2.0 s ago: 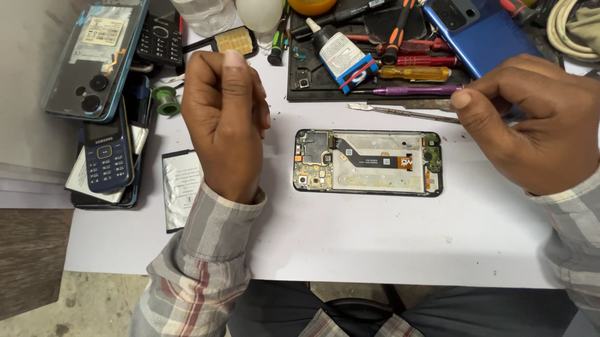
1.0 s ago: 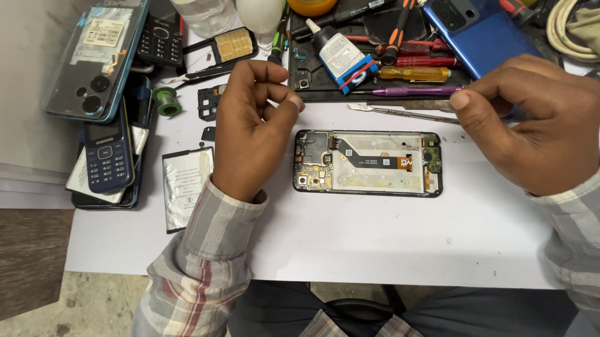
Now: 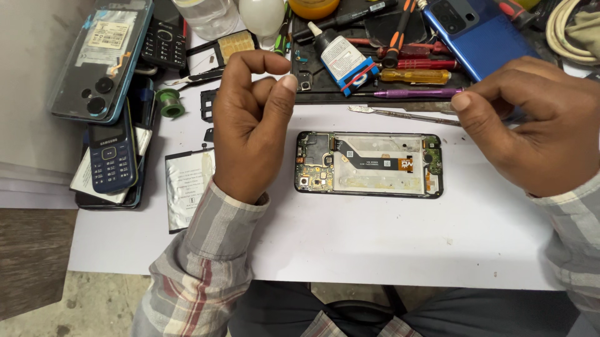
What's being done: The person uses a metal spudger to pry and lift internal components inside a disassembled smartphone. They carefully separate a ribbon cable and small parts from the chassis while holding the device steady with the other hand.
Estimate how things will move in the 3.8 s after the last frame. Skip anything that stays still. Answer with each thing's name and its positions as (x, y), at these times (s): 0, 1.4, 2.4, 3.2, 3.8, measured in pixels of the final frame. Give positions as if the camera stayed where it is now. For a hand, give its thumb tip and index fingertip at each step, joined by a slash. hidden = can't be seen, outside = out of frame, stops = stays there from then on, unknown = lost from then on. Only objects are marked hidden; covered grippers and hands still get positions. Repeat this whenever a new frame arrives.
left hand: (289, 82)/(284, 72) (283, 83)/(283, 64) (297, 94)/(279, 64) (300, 93)/(286, 73) (280, 73)/(277, 105)

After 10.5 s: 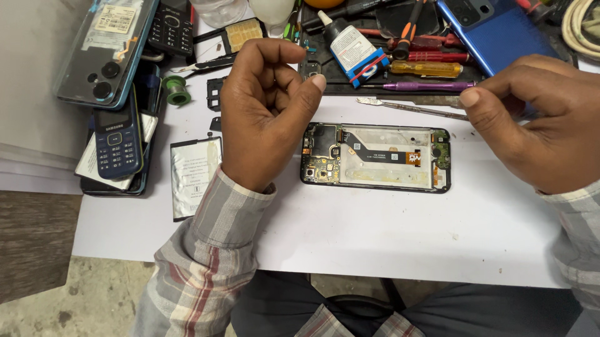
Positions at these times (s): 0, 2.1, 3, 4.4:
disassembled smartphone chassis: (376, 157) (376, 157) (376, 157) (404, 110)
left hand: (320, 80)/(300, 58) (309, 67)/(295, 77) (309, 65)/(296, 75) (297, 73)/(291, 92)
right hand: (466, 99)/(478, 105) (464, 98)/(476, 104) (467, 98)/(479, 105) (401, 157)/(436, 84)

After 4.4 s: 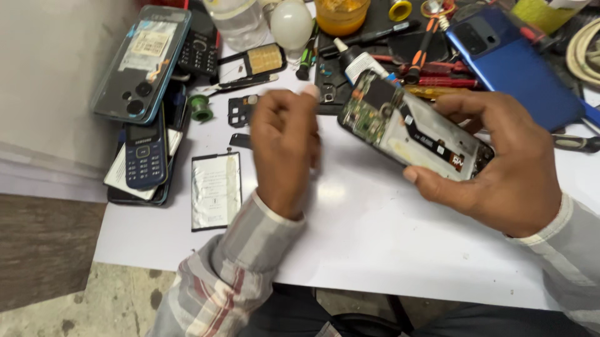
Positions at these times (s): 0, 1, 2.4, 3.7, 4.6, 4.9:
disassembled smartphone chassis: (415, 131) (431, 145) (440, 167) (434, 168) stops
left hand: (313, 94)/(307, 111) (396, 146)/(406, 147) (405, 164)/(419, 164) (387, 136)/(400, 130) (395, 138)/(398, 135) (396, 137)/(401, 131)
right hand: (411, 176)/(445, 107) (491, 150)/(455, 153) (495, 163)/(466, 163) (487, 164)/(463, 164) (481, 168)/(460, 166) (480, 167)/(458, 168)

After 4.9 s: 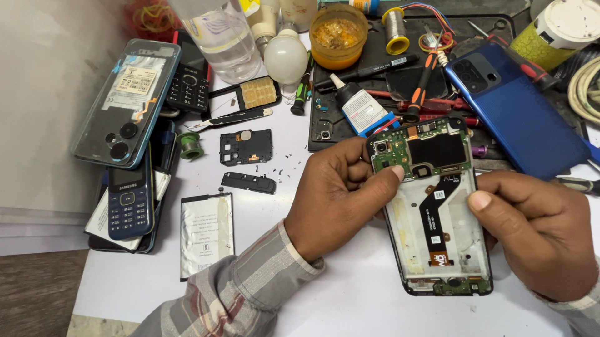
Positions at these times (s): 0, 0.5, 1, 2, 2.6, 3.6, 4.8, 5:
disassembled smartphone chassis: (431, 206) (436, 226) (431, 238) (408, 210) (397, 225) (394, 230) stops
metal spudger: hidden hidden (473, 174) (473, 174) (473, 174) (462, 176) (499, 108) (513, 172)
left hand: (396, 175)/(400, 167) (368, 134)/(395, 159) (396, 172)/(408, 185) (359, 144)/(369, 156) (379, 237)/(374, 171) (372, 266)/(377, 189) (368, 132)/(369, 138) (394, 165)/(392, 164)
right hand: (481, 199)/(458, 198) (472, 202)/(459, 208) (447, 206)/(435, 212) (455, 186)/(430, 183) (427, 204)/(411, 196) (444, 178)/(451, 170) (569, 124)/(563, 92) (504, 171)/(478, 155)

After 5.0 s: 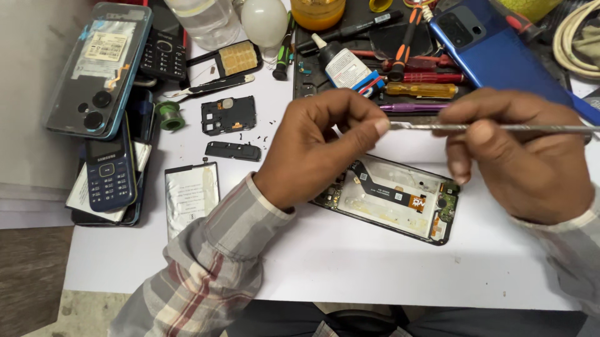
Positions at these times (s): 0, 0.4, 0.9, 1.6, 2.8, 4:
metal spudger: (497, 127) (484, 116) (486, 95) (468, 100) (463, 95) (460, 97)
left hand: (379, 126)/(378, 127) (390, 167)/(379, 130) (366, 234)/(379, 156) stops
right hand: (488, 126)/(464, 113) (491, 113)/(469, 114) (455, 129)/(443, 141) (437, 152)/(429, 156) (439, 151)/(433, 163) (440, 155)/(433, 166)

